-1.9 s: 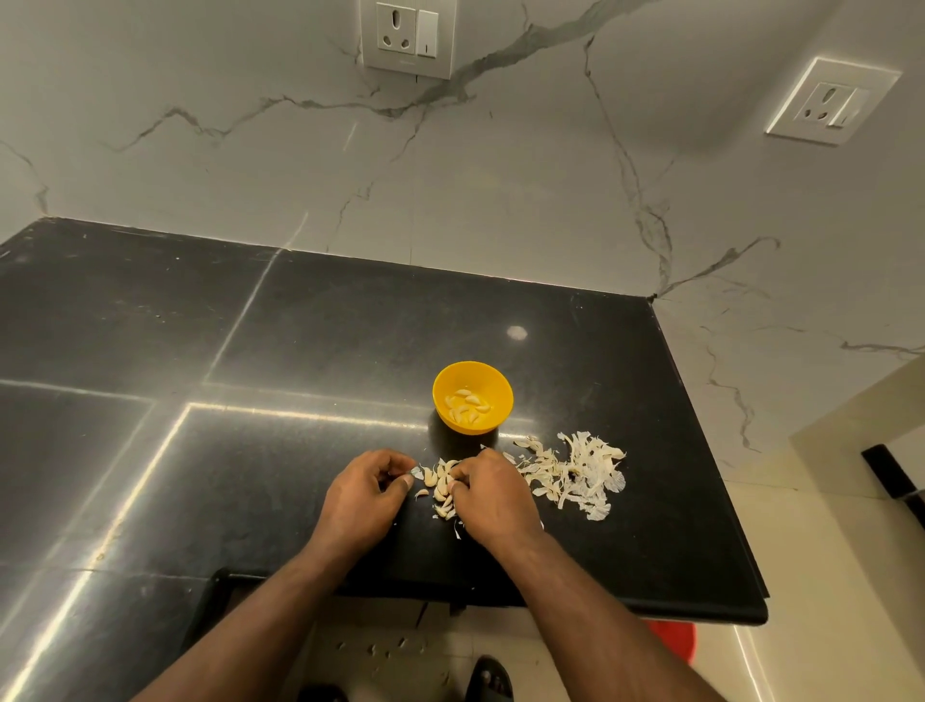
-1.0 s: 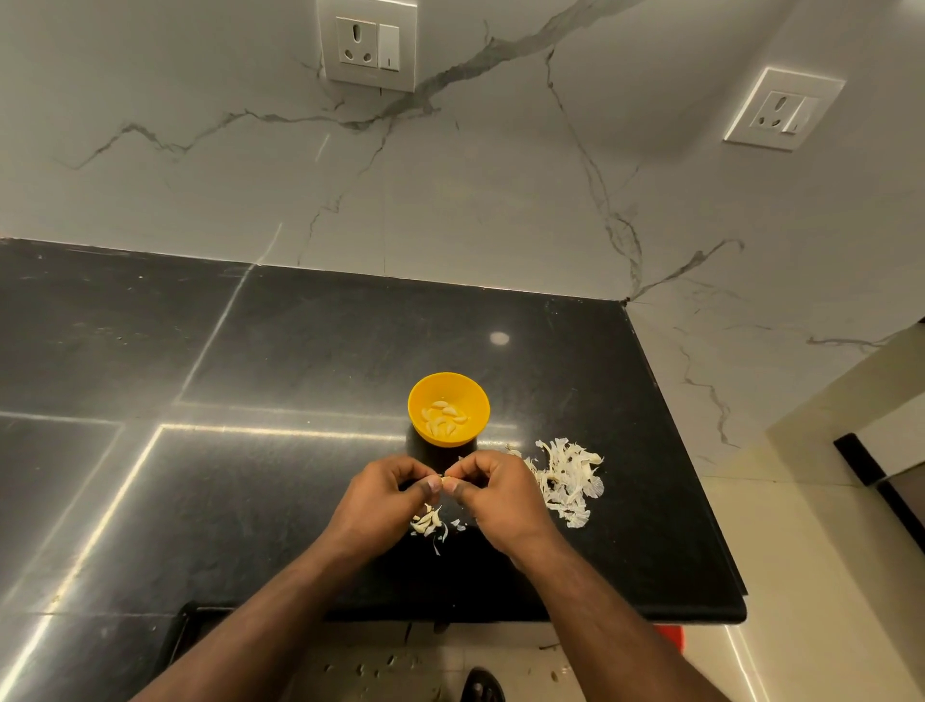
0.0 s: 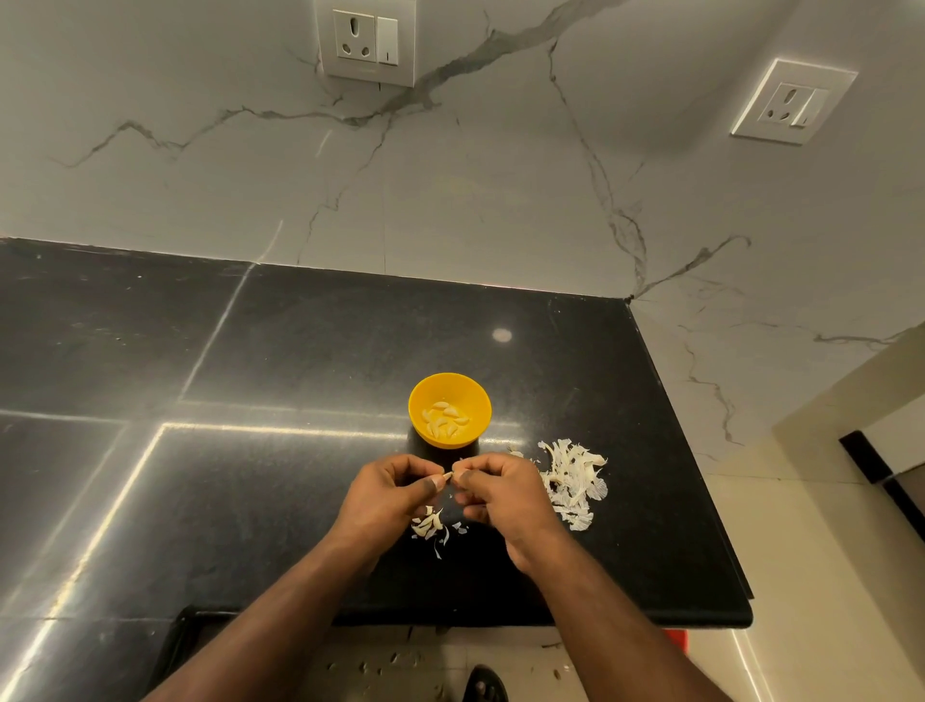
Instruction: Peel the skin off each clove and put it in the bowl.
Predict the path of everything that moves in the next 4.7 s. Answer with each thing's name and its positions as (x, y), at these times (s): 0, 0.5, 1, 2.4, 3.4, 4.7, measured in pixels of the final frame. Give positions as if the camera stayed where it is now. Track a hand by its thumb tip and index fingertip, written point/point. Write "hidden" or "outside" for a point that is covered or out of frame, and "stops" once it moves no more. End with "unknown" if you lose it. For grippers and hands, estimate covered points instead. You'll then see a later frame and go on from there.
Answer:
right hand: (457, 476)/(453, 472) (449, 482)/(453, 468) (452, 483)/(462, 462) (450, 473)/(449, 475) (450, 471)/(443, 471) (441, 478)/(432, 482)

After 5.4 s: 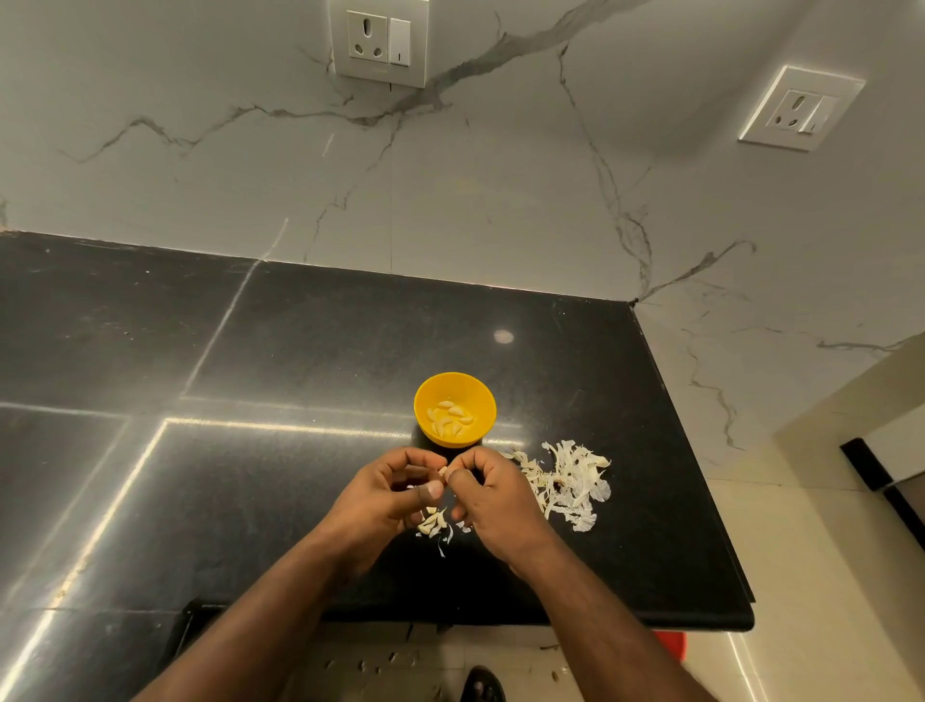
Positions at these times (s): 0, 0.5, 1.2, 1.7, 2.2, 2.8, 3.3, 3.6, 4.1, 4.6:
left hand: (443, 483)/(444, 465) (443, 481)/(447, 475) (435, 471)/(441, 459) (449, 483)/(444, 470) (438, 480)/(450, 477) (443, 478)/(453, 474) (451, 472)/(458, 483) (448, 467)/(453, 472) stops
right hand: (448, 470)/(446, 481) (445, 474)/(451, 487) (506, 458)/(497, 456) (447, 470)/(447, 456) (454, 486)/(457, 464) (479, 474)/(472, 464) (455, 473)/(450, 458) (459, 467)/(458, 460) (453, 471)/(457, 453) (457, 470)/(467, 458)

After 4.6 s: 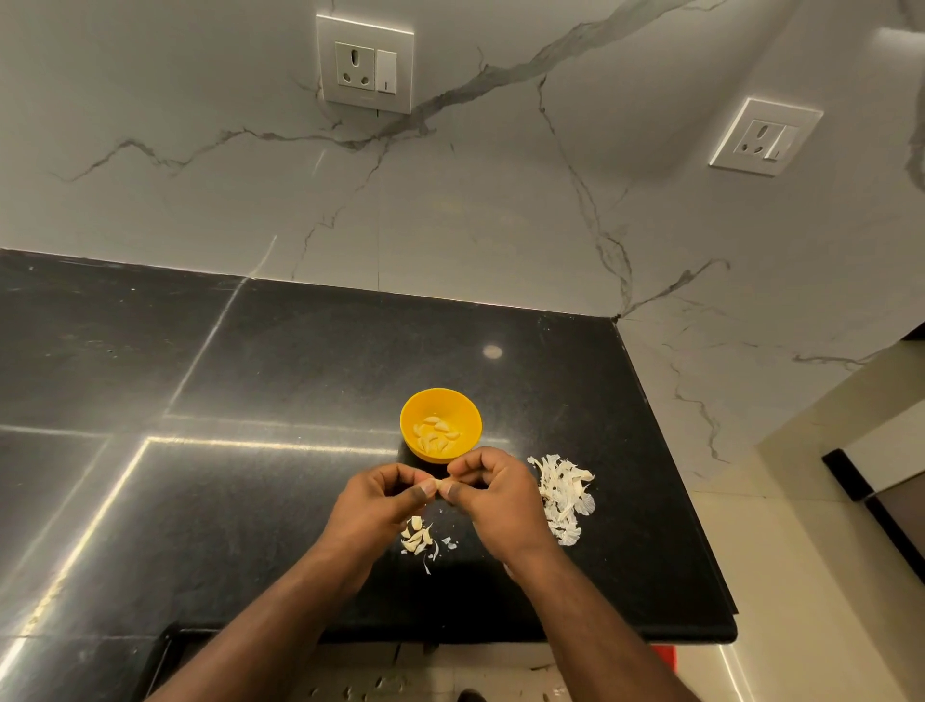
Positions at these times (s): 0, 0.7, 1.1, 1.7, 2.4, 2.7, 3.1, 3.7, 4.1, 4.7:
garlic clove: (441, 485) (445, 475) (457, 470) (443, 482) (436, 494) (433, 494) (434, 482) stops
left hand: (430, 484)/(435, 488) (450, 495)/(448, 503) (444, 488)/(454, 481) (434, 485)/(440, 488) (436, 491)/(438, 500) (430, 488)/(436, 498) (433, 490)/(438, 487) (431, 489)/(433, 487) (433, 490)/(437, 470) (431, 492)/(438, 468)
right hand: (442, 485)/(451, 473) (453, 479)/(462, 465) (466, 476)/(475, 456) (451, 488)/(456, 471) (435, 502)/(426, 482) (434, 506)/(439, 497) (434, 496)/(447, 487) (440, 484)/(445, 467) (439, 484)/(445, 464) (432, 492)/(443, 471)

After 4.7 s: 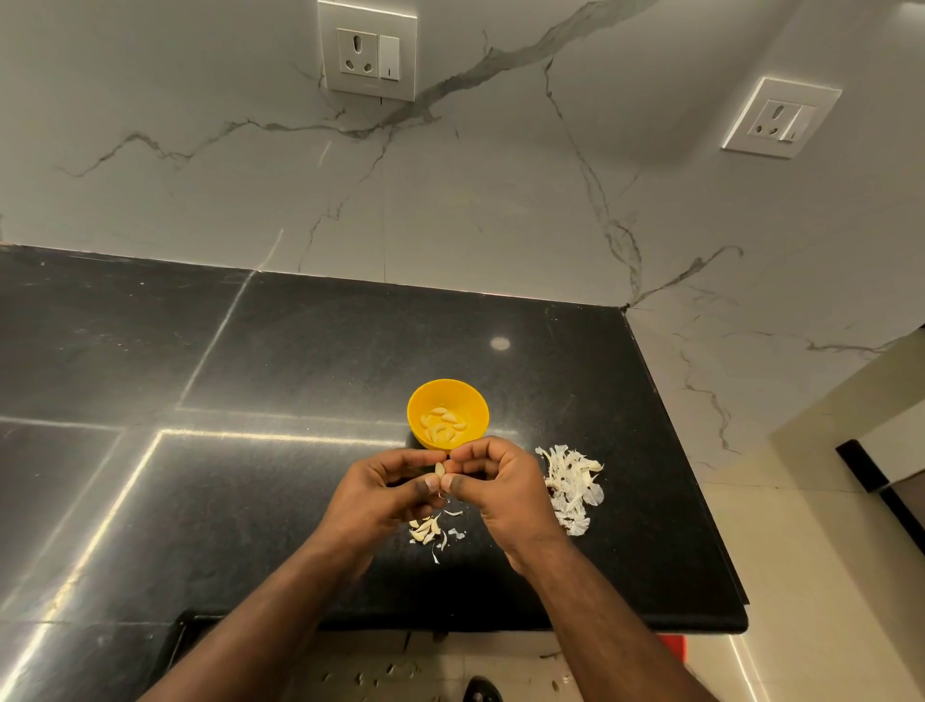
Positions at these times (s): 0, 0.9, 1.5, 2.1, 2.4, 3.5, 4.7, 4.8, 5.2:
garlic clove: (439, 470) (436, 473) (436, 486) (439, 470) (444, 471) (443, 468) (461, 469) (462, 470) (464, 420)
left hand: (439, 483)/(445, 459) (435, 487)/(437, 471) (438, 495)/(438, 482) (437, 480)/(435, 464) (443, 480)/(440, 470) (433, 477)/(435, 463) (396, 500)/(410, 475) (395, 500)/(410, 477) (389, 496)/(396, 468)
right hand: (439, 483)/(451, 461) (440, 483)/(436, 437) (445, 494)/(423, 450) (509, 477)/(498, 463) (476, 458)/(468, 444) (494, 469)/(491, 467) (464, 475)/(468, 476) (468, 472)/(465, 471) (463, 422)/(466, 414)

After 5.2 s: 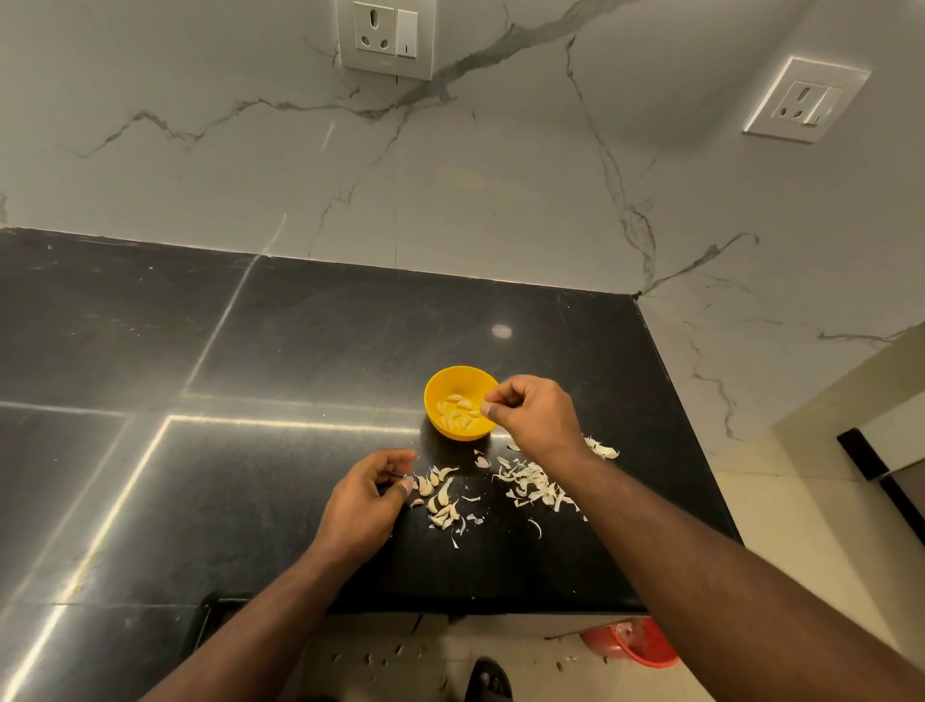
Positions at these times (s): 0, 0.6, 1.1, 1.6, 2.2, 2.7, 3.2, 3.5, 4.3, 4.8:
garlic clove: hidden hidden hidden (454, 471) (462, 477) (475, 477) (467, 468) (477, 474) (478, 464) (477, 476)
left hand: (408, 481)/(415, 454) (408, 481)/(413, 457) (406, 478)/(412, 458) (438, 471)/(442, 461) (454, 475)/(462, 475) (450, 478)/(459, 466) (464, 476)/(468, 463) (469, 482)/(469, 471) (472, 471)/(477, 463) (473, 477)/(476, 488)
right hand: (482, 409)/(485, 401) (465, 494)/(439, 488) (447, 483)/(435, 466) (461, 477)/(453, 462) (465, 480)/(465, 476) (466, 482)/(475, 474) (481, 475)/(471, 470) (485, 474)/(478, 475) (484, 464)/(481, 469) (502, 479)/(494, 464)

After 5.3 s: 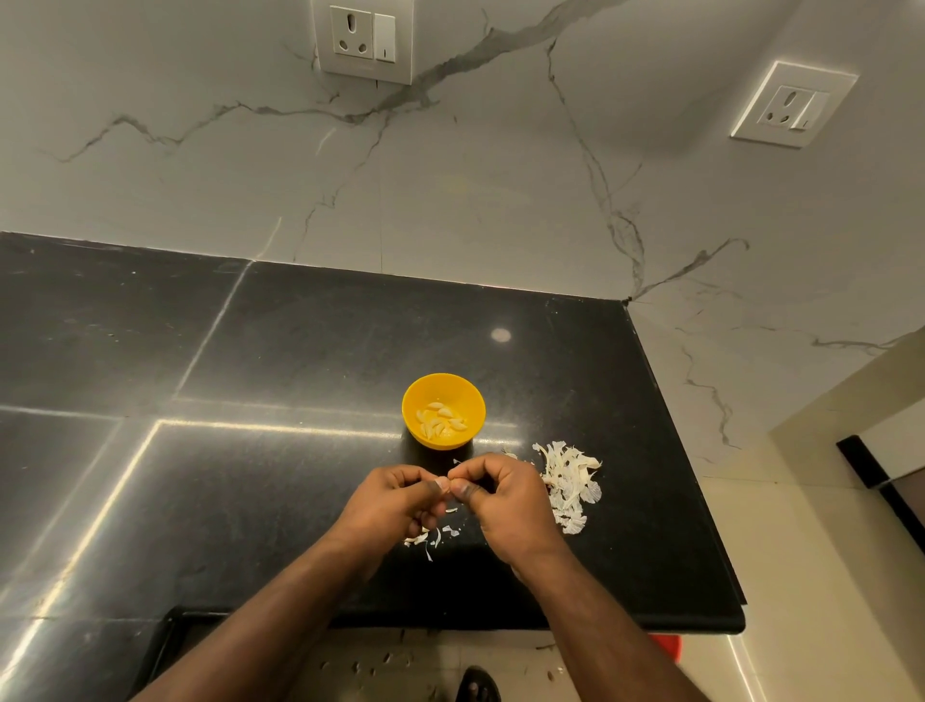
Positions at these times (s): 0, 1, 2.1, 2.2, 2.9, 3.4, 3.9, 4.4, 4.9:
left hand: (441, 487)/(449, 498) (445, 486)/(447, 481) (442, 490)/(451, 507) (443, 488)/(450, 506) (447, 487)/(446, 480) stops

